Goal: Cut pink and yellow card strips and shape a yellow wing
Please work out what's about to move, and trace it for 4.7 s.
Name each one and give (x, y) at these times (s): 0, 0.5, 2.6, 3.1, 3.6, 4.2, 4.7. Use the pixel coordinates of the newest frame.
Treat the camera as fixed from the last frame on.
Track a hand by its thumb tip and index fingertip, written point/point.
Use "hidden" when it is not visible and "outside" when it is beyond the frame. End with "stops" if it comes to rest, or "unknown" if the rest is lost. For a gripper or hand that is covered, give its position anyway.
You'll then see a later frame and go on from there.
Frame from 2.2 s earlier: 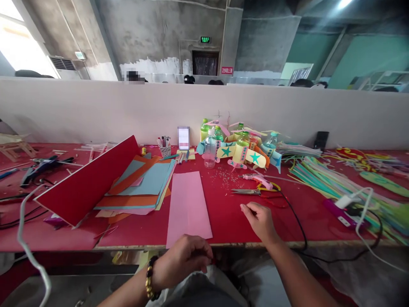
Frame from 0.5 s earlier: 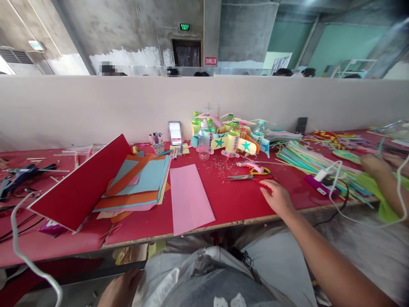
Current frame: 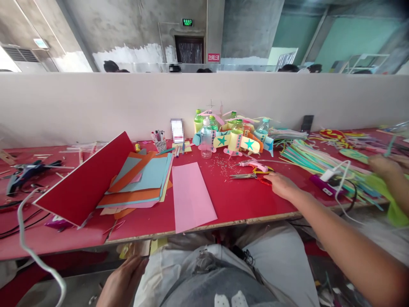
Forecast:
red and yellow handled scissors: (257, 176) (256, 178) hidden hidden hidden (273, 242) (271, 240)
large pink card sheet: (192, 196) (192, 196) (218, 190) stops
left hand: (148, 262)/(144, 273) (156, 260)/(155, 265) (235, 220)/(231, 210) (235, 218)/(231, 209) (237, 221)/(233, 205) (238, 228)/(243, 209) (236, 228)/(242, 210)
right hand: (273, 182)/(261, 178) (265, 184)/(264, 187) unknown

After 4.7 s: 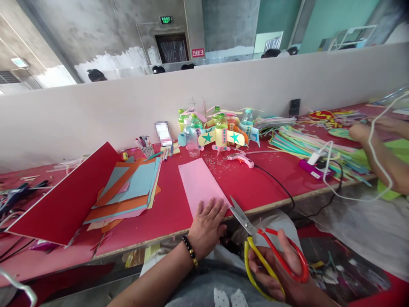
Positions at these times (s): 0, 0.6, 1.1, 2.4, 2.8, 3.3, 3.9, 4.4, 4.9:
red and yellow handled scissors: (255, 234) (252, 233) (254, 232) (254, 228) (254, 228) (261, 233) (262, 231) (263, 225) (264, 224)
large pink card sheet: (203, 188) (207, 186) (213, 187) (221, 191) (223, 194) (226, 201) (227, 202) (227, 203) (227, 206)
left hand: (225, 225)/(229, 206) (225, 222)/(230, 204) (229, 197)/(224, 182) (235, 207)/(233, 189) (239, 213)/(237, 193) (241, 223)/(243, 201) (243, 200)/(242, 184) (245, 202)/(243, 186) (247, 205)/(245, 188)
right hand: (275, 230)/(252, 257) (274, 231)/(248, 254) (281, 234)/(245, 251) (276, 232)/(248, 244) (278, 232)/(249, 243) (289, 240)/(254, 248) (287, 237)/(258, 248) (285, 233)/(258, 243) (287, 232)/(257, 235)

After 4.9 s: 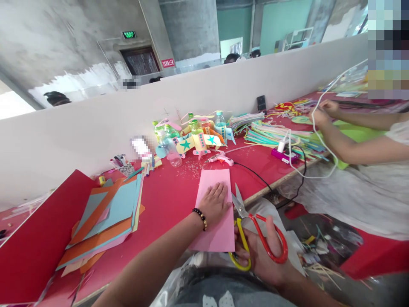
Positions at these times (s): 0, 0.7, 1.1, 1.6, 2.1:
large pink card sheet: (213, 208) (215, 217) (217, 222) (218, 224) (217, 229)
left hand: (231, 203)/(228, 187) (231, 196)/(232, 185) (235, 193)/(234, 181) (236, 194)/(235, 181) (238, 199)/(236, 185)
right hand: (266, 219)/(240, 230) (272, 226)/(239, 237) (272, 228)/(243, 240) (272, 225)/(243, 235) (270, 224)/(243, 232)

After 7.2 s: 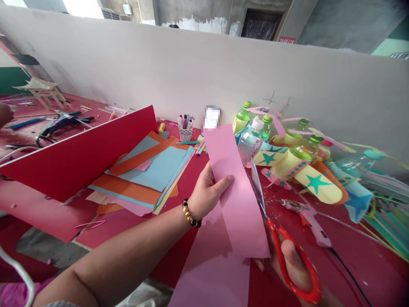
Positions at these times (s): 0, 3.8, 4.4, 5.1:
red and yellow handled scissors: (269, 223) (275, 227) (275, 225) (278, 224)
pink card strip: (236, 188) (247, 204) (248, 208) (254, 218)
left hand: (234, 176)/(227, 162) (244, 190)/(241, 176) (251, 198)/(249, 182) (257, 207)/(256, 192)
right hand: (281, 241)/(260, 234) (271, 234)/(261, 226) (275, 232)/(256, 220) (279, 234)/(261, 234)

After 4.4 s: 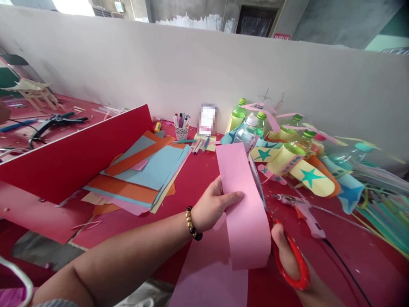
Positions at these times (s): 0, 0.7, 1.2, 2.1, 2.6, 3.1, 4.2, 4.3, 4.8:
red and yellow handled scissors: (270, 218) (272, 218) (273, 218) (273, 214) (275, 206) (268, 214) (295, 199) (294, 198) (300, 220)
large pink card sheet: (212, 263) (212, 263) (212, 263) (212, 263) (212, 263) (212, 263) (212, 263) (244, 278) (237, 303)
pink card strip: (243, 203) (249, 212) (248, 212) (246, 211) (234, 188) (232, 187) (222, 232) (222, 231) (211, 234)
left hand: (245, 193)/(244, 177) (252, 202)/(251, 187) (251, 201)/(250, 186) (245, 193)/(243, 179) (232, 177)/(231, 176) (229, 177)/(227, 165) outside/(234, 258) outside/(234, 273) (189, 297)/(222, 291)
right hand: (270, 225)/(252, 215) (274, 227)/(257, 228) (271, 226)/(255, 222) (278, 223)/(258, 211) (254, 226)/(254, 217) (273, 221)/(262, 234) (299, 206)/(279, 209) (298, 206)/(279, 209) (295, 231)/(282, 229)

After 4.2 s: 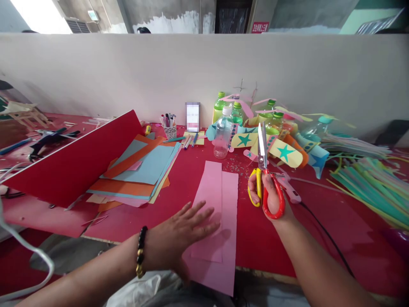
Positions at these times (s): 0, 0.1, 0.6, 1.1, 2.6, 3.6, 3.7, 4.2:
red and yellow handled scissors: (263, 170) (263, 169) (268, 185) outside hidden hidden outside outside
large pink card sheet: (220, 229) (220, 229) (219, 235) (224, 239) (233, 246) (234, 247) (234, 246) (233, 251)
pink card strip: (210, 207) (210, 208) (202, 211) (205, 224) (210, 232) (208, 232) (208, 231) (207, 236)
left hand: (192, 279)/(221, 224) (188, 285)/(222, 236) (187, 260)/(213, 251) (186, 288)/(215, 265) (198, 306)/(225, 272) (198, 306)/(225, 273) (198, 306)/(224, 272) outside/(223, 280)
right hand: (265, 174)/(253, 181) (265, 174)/(253, 181) (263, 194)/(257, 196) outside unknown

